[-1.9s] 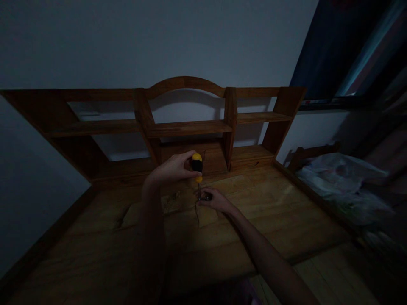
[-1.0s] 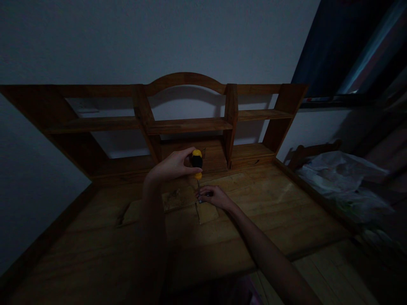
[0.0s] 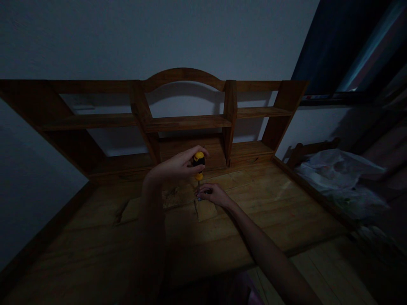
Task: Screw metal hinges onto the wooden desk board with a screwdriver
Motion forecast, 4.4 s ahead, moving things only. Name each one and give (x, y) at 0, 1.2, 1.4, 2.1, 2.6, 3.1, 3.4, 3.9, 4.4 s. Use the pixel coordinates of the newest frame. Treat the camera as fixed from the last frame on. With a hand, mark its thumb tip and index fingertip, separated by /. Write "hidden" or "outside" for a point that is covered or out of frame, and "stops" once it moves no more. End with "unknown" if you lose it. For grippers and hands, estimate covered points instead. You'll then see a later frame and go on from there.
left hand: (205, 168)/(209, 157) (209, 160)/(204, 151) (205, 160)/(206, 152) (204, 161)/(208, 153) (203, 160)/(206, 153) (204, 163)/(207, 153) (207, 162)/(208, 152) stops
right hand: (198, 196)/(196, 194) (205, 185)/(200, 185) stops

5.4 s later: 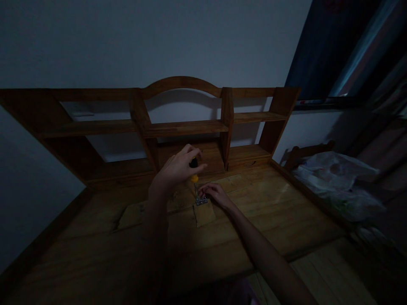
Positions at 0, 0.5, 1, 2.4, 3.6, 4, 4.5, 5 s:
yellow and black screwdriver: (194, 172) (196, 171) (197, 170) (194, 169) (187, 167) stops
left hand: (205, 167)/(202, 160) (206, 164)/(198, 161) (203, 163)/(198, 159) (198, 165)/(201, 157) (190, 161)/(193, 152) (190, 162)/(193, 152) (189, 161)/(191, 152) (187, 162)/(190, 152)
right hand: (205, 190)/(199, 191) (204, 190)/(199, 191) (205, 189)/(199, 192) (201, 193)/(199, 193) (195, 200)/(196, 200) (197, 193)/(198, 194) (196, 198)/(197, 197) (196, 197)/(197, 196)

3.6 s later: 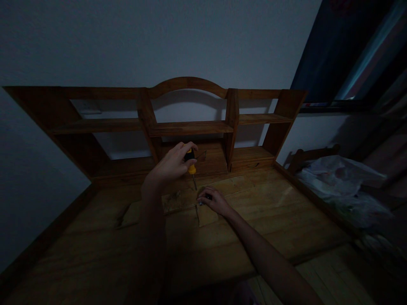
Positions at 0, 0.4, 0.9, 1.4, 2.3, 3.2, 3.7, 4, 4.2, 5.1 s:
yellow and black screwdriver: (191, 166) (191, 165) (190, 166) (188, 166) (200, 163) (198, 191) (196, 190) (196, 188) stops
left hand: (195, 160)/(198, 151) (195, 161)/(198, 152) (194, 160)/(196, 151) (192, 161)/(195, 151) (206, 160)/(200, 136) (201, 193)/(185, 178) (199, 192)/(182, 177) (200, 192)/(184, 177) (200, 191)/(185, 177) (198, 187)/(182, 172)
right hand: (198, 200)/(199, 200) (201, 193)/(201, 193) (199, 197)/(200, 196) (199, 196)/(200, 195) (213, 182)/(211, 185) (218, 181)/(214, 183) stops

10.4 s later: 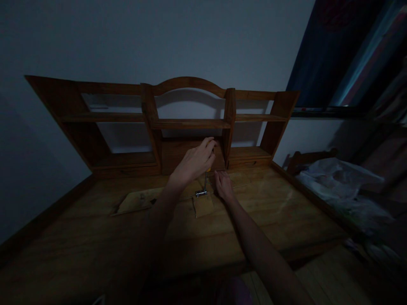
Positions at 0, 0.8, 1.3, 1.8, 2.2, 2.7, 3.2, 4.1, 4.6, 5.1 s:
left hand: (213, 153)/(217, 146) (215, 153)/(217, 147) (214, 153)/(217, 146) (215, 153)/(216, 145) (215, 153)/(217, 145) (215, 153)/(217, 144) (215, 154)/(218, 144) (216, 154)/(219, 144) (215, 154)/(217, 145) (215, 155)/(209, 147)
right hand: (216, 173)/(212, 176) (216, 173)/(212, 176) (216, 173)/(212, 175) (216, 173)/(212, 175) (216, 172)/(212, 176) (216, 172)/(212, 177) (216, 173)/(212, 176) (216, 173)/(212, 176) (215, 173)/(212, 176) (210, 186)/(207, 185)

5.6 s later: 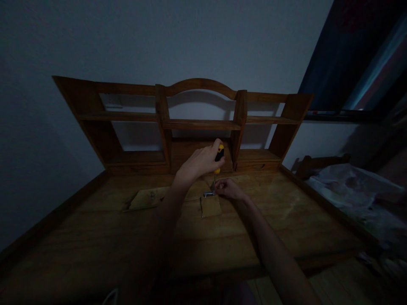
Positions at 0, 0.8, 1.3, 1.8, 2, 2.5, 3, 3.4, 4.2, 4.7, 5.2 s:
left hand: (224, 158)/(221, 148) (223, 164)/(223, 147) (224, 164)/(222, 148) (223, 162)/(221, 145) (224, 162)/(221, 146) (222, 164)/(225, 148) (222, 164)/(227, 148) (222, 161)/(230, 146) (224, 164)/(229, 145) (223, 165)/(228, 147) (225, 163)/(226, 147)

